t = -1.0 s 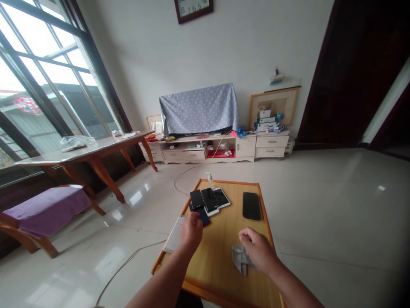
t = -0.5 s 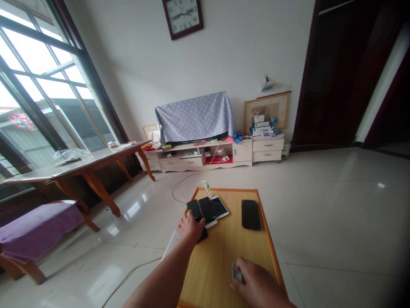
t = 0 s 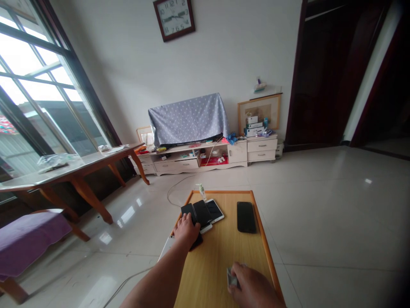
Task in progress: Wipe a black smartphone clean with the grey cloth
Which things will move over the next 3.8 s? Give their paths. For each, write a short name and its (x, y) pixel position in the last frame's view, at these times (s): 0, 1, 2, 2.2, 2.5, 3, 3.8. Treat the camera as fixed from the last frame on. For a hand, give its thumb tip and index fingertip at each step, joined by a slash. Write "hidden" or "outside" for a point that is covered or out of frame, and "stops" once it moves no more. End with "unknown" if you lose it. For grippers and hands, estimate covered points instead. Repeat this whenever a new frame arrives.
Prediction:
black smartphone: (188, 213) (194, 246) (211, 265) (209, 261) (197, 255) (215, 264) (219, 278)
grey cloth: (231, 278) (232, 283) (234, 287) (234, 288) (234, 287) (240, 275) (235, 269)
left hand: (196, 224)/(190, 214) (202, 267)/(195, 250) (211, 289)/(208, 266) (209, 276)/(205, 259) (193, 254)/(196, 253) (213, 279)/(206, 256) (213, 303)/(207, 267)
right hand: (236, 290)/(233, 282) (238, 292)/(237, 287) (240, 298)/(237, 291) (239, 298)/(237, 291) (241, 297)/(236, 291) (244, 273)/(245, 277) (241, 260)/(240, 262)

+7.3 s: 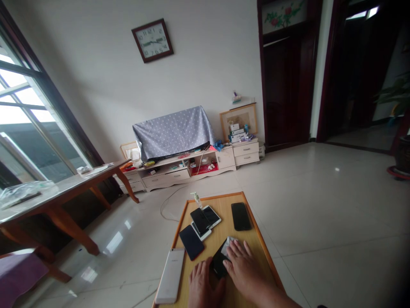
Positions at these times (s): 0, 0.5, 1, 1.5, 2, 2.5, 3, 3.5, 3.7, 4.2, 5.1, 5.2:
black smartphone: (222, 258) (220, 259) (224, 255) (225, 252) (226, 252) (227, 251) (226, 251) (227, 251) (225, 252) (227, 251) (223, 256) (222, 256)
grey cloth: (227, 248) (225, 247) (219, 249) (215, 249) (212, 253) (215, 255) (211, 263) (216, 254) (216, 247) (216, 259) (235, 241) (230, 248)
left hand: (219, 281)/(212, 260) (218, 281)/(210, 257) (216, 279)/(207, 254) (216, 278)/(204, 253) (215, 277)/(205, 254) (212, 276)/(205, 254) (213, 279)/(205, 255) (212, 278)/(206, 255) (215, 277)/(208, 255) (214, 282)/(207, 256) stops
right hand: (224, 266)/(223, 249) (221, 261)/(221, 248) (217, 264)/(214, 250) (216, 261)/(211, 248) (211, 265)/(208, 253) (211, 270)/(212, 253) (211, 279)/(212, 258) (212, 277)/(209, 261) (212, 267)/(210, 252) (214, 287)/(209, 268) (226, 260)/(230, 247) (221, 272)/(224, 255)

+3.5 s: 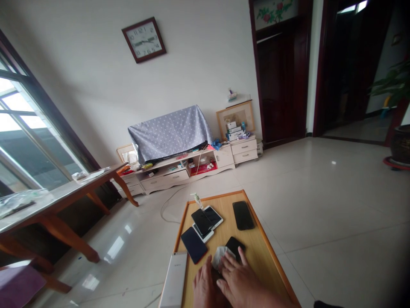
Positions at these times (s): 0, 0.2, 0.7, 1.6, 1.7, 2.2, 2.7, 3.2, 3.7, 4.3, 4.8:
black smartphone: (231, 252) (229, 254) (231, 252) (227, 258) (227, 258) (227, 259) (225, 261) (223, 263) (233, 249) (229, 258) (225, 258)
grey cloth: (220, 258) (220, 249) (221, 263) (239, 242) (234, 249) (235, 247) (234, 243) (229, 244) (218, 250) (235, 248) (230, 270)
left hand: (217, 282)/(210, 259) (221, 281)/(212, 258) (219, 286)/(211, 259) (223, 285)/(211, 257) (221, 285)/(211, 258) (222, 284)/(211, 257) (223, 284)/(211, 257) (222, 283)/(210, 256) (221, 279)/(207, 254) (226, 283)/(210, 256) (224, 283)/(211, 256)
right hand: (218, 283)/(214, 265) (217, 272)/(214, 255) (220, 294)/(213, 273) (231, 263)/(234, 248) (227, 276)/(229, 257) (228, 270)/(230, 254) (226, 261)/(228, 248) (222, 262)/(222, 249) (216, 265)/(213, 255) (234, 268)/(232, 251) (234, 249)/(227, 248)

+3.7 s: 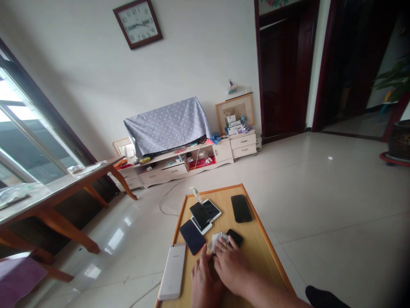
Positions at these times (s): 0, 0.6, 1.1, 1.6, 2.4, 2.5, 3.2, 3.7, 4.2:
black smartphone: (231, 241) (226, 250) (223, 250) (226, 248) (225, 245) (225, 246) (222, 252) stops
grey cloth: (217, 242) (233, 240) (228, 261) (224, 260) (218, 259) (220, 252) (226, 235) (227, 234) (230, 238)
right hand: (214, 257)/(211, 247) (232, 260)/(230, 243) (233, 242)/(226, 241) (230, 259)/(230, 263) (220, 263)/(214, 259) (221, 258)/(217, 250) (224, 241)/(223, 232) (226, 242)/(223, 233) (229, 249)/(226, 239)

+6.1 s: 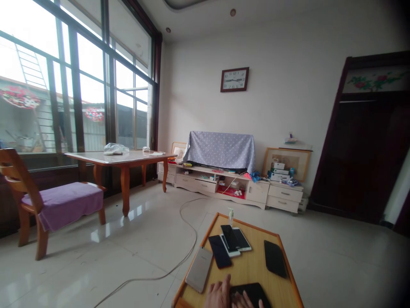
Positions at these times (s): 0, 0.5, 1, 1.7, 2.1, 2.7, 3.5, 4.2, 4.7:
black smartphone: (247, 294) (254, 298) (246, 297) (256, 293) (253, 295) (253, 296) (254, 296) (250, 294) (248, 295)
grey cloth: hidden hidden (260, 281) (249, 298) (266, 296) (266, 300) (256, 302) (261, 293) (259, 289)
left hand: (230, 300)/(230, 276) outside/(233, 280) outside/(233, 278) (234, 307)/(236, 283) outside/(239, 285) outside/(240, 287) outside/(239, 286) outside/(238, 285) outside/(235, 283)

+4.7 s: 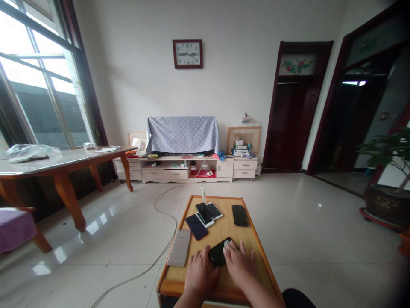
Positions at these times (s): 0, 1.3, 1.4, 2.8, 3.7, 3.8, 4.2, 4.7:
grey cloth: (227, 245) (222, 245) (216, 253) (232, 246) (216, 257) (221, 251) (220, 252) (236, 246)
right hand: (225, 251)/(224, 246) (222, 252)/(219, 244) (217, 258)/(214, 250) (231, 254)/(229, 247) (217, 265)/(212, 256) (223, 259)/(219, 252) (222, 264)/(219, 253) (239, 256)/(235, 246)

